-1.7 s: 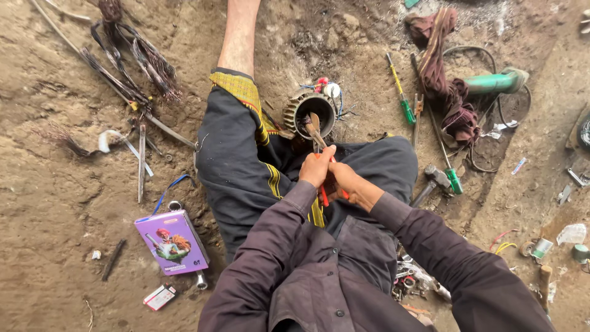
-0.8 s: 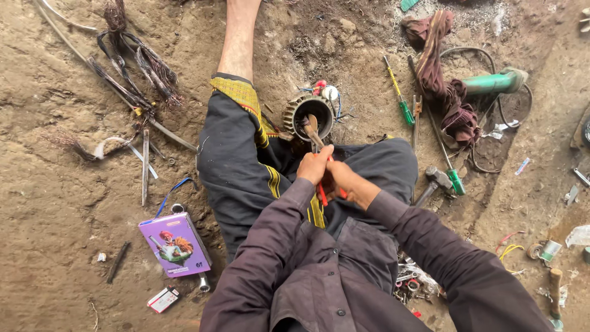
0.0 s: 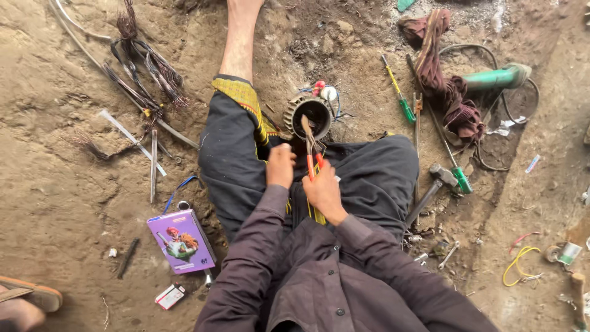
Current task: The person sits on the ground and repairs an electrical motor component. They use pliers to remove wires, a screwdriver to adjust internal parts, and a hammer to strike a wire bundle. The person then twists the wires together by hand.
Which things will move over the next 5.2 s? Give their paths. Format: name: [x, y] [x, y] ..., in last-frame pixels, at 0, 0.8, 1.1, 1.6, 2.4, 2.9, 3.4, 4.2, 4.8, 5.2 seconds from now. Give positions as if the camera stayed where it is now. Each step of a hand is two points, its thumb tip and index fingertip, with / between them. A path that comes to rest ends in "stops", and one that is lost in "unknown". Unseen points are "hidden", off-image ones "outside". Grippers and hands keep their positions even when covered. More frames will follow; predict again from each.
finned metal motor housing: [309, 117] [298, 108] [296, 106] [298, 107] [298, 106] [296, 107] [298, 107] [302, 108] [284, 74] [289, 71]
red-handled cutting pliers: [312, 149] [315, 141] [310, 136] [337, 153] [310, 146] [303, 154] [454, 171] [421, 186] [419, 183] [420, 182]
left hand: [289, 145]/[290, 149] [293, 130]/[273, 108] [287, 123]/[273, 97] [292, 126]/[273, 106] [289, 117]/[271, 105] [283, 108]/[272, 99] [304, 140]/[300, 122] [300, 107]/[297, 102] [282, 99]/[256, 50] [280, 97]/[285, 43]
right hand: [307, 175]/[321, 159] [317, 162]/[333, 139] [317, 156]/[331, 131] [333, 170]/[325, 155] [308, 155]/[302, 152] [296, 169]/[287, 153] [427, 180]/[438, 171] [395, 195]/[422, 187] [392, 191]/[422, 187] [390, 192]/[421, 190]

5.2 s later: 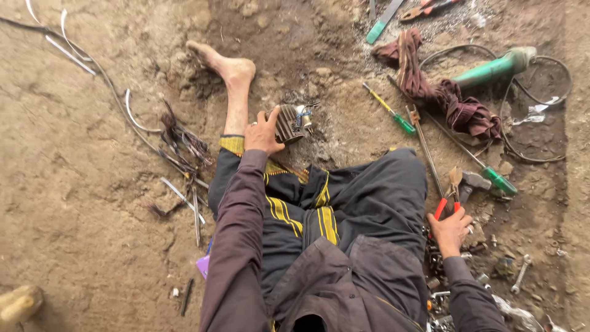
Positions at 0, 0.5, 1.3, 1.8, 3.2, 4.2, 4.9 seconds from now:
finned metal motor housing: [289, 124] [298, 129] [299, 133] [298, 148] [311, 151] stops
red-handled cutting pliers: [451, 196] [450, 197] [440, 208] [443, 199] stops
yellow-shaft screwdriver with green handle: [390, 111] [390, 111] [390, 111] [390, 111] [326, 180] [321, 173] [340, 173]
left hand: [284, 146]/[278, 104] [293, 138]/[283, 135] [299, 159]/[299, 140] [307, 166]/[299, 162] [316, 174]/[296, 168] [307, 162]/[291, 156] [311, 165]/[290, 159]
right hand: [427, 214]/[463, 205] [426, 215]/[462, 207] [425, 209]/[459, 203] [453, 181]/[465, 175] [335, 193]/[329, 180] [325, 196]/[325, 177] [345, 183]/[342, 175]

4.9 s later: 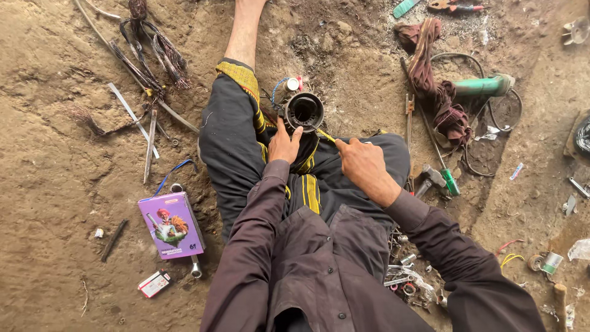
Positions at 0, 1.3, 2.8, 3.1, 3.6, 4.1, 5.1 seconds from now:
yellow-shaft screwdriver with green handle: [334, 141] [331, 141] [320, 119] [326, 145] [319, 139] stops
left hand: [302, 125]/[277, 113] [305, 128]/[269, 96] [304, 134]/[282, 95] stops
right hand: [340, 153]/[339, 144] [335, 163]/[337, 146] [322, 115]/[324, 105] [335, 162]/[336, 153] [325, 155]/[326, 149] [321, 154]/[321, 149] [323, 161]/[324, 155]

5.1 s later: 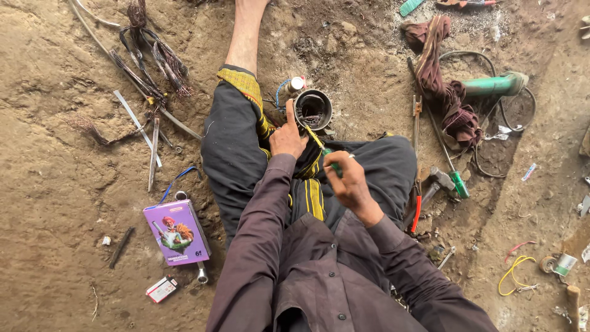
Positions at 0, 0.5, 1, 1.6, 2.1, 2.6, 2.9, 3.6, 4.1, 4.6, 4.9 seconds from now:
yellow-shaft screwdriver with green handle: [321, 146] [295, 145] [356, 138] [297, 143] [259, 105] [323, 98] [365, 144] [321, 144] [323, 115] [444, 220] [420, 218]
left hand: [309, 136]/[286, 97] [305, 133]/[286, 94] [310, 134]/[288, 95] [304, 140]/[282, 105] [303, 139]/[288, 115] [300, 135]/[285, 93] [298, 136]/[285, 96] [291, 135]/[280, 91] [295, 132]/[284, 90] [285, 99]/[297, 73] [299, 111]/[295, 97]
right hand: [329, 168]/[330, 163] [283, 169]/[278, 163] [378, 146]/[383, 139] [276, 174]/[276, 164] [238, 109]/[249, 104] [316, 71]/[322, 89] [417, 133]/[407, 145] [321, 157]/[324, 157] [328, 103]/[328, 111] [422, 235]/[423, 224] [431, 218]/[429, 210]

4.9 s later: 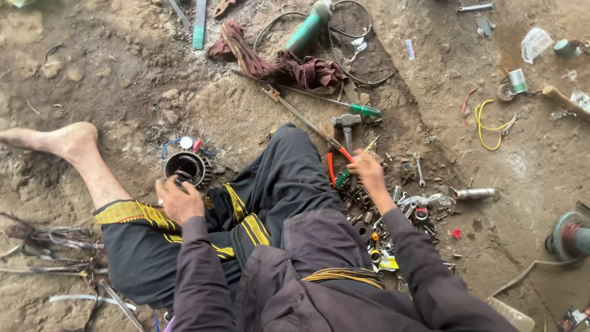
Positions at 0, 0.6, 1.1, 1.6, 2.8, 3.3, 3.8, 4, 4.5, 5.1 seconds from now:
red-handled cutting pliers: [336, 153] [336, 153] [336, 153] [336, 153] [336, 153] [336, 153] [336, 153] [336, 153] [336, 153] [353, 107]
yellow-shaft screwdriver with green handle: [356, 162] [333, 151] [333, 151] [333, 151] [333, 151] [333, 151] [333, 151] [333, 151] [333, 151] [324, 124]
long metal rod with forked tip: [304, 120] [304, 120] [304, 120] [304, 120] [304, 120] [304, 120] [304, 120] [304, 120] [304, 120] [390, 135]
metal-handled hammer: [348, 136] [348, 136] [348, 136] [348, 136] [348, 136] [348, 136] [348, 136] [348, 136] [348, 136] [371, 111]
left hand: [186, 180]/[174, 174] [189, 161]/[180, 171] [146, 197]/[178, 154] [151, 192]/[177, 152] [183, 177]/[171, 181] [185, 181]/[174, 187] [186, 182]/[176, 189] [186, 182]/[176, 187] [189, 181]/[176, 182] [190, 178]/[182, 181]
right hand: [355, 158]/[353, 152] [376, 116]/[343, 119] [378, 121]/[342, 125] [349, 154]/[358, 145] [359, 156]/[361, 156] [414, 158]/[374, 148] [412, 156]/[370, 147] [401, 150]/[370, 148] [353, 163]/[354, 156] [423, 157]/[428, 146]

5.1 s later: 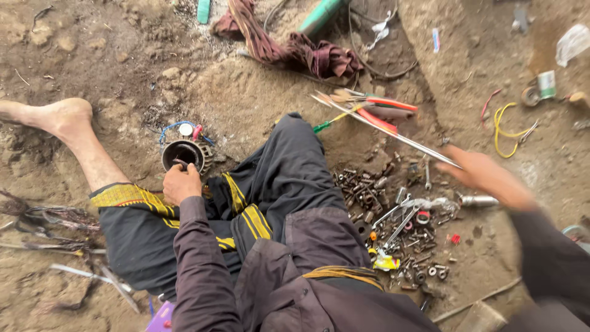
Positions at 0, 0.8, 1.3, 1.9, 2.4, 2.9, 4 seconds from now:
finned metal motor housing: [186, 157] [185, 156] [187, 151] [182, 140] [166, 200] [207, 212] [187, 216]
red-handled cutting pliers: [369, 104] [345, 90] stops
yellow-shaft screwdriver with green handle: [336, 119] [321, 99] stops
long metal rod with forked tip: [406, 140] [417, 162] [416, 188] [372, 179] [384, 198] [407, 235] [347, 276]
metal-handled hammer: [387, 111] [358, 70] stops
left hand: [190, 163]/[183, 166] [148, 183]/[157, 180] [219, 152]/[165, 134] [213, 146]/[156, 124] [144, 219]/[147, 190] [152, 241]/[152, 208] [133, 248]/[135, 202]
right hand: [437, 165]/[444, 153] [415, 166]/[424, 160] [390, 182]/[404, 175] [360, 167]/[367, 166] [341, 135]/[339, 133] [427, 234]/[417, 212] outside/[287, 327]

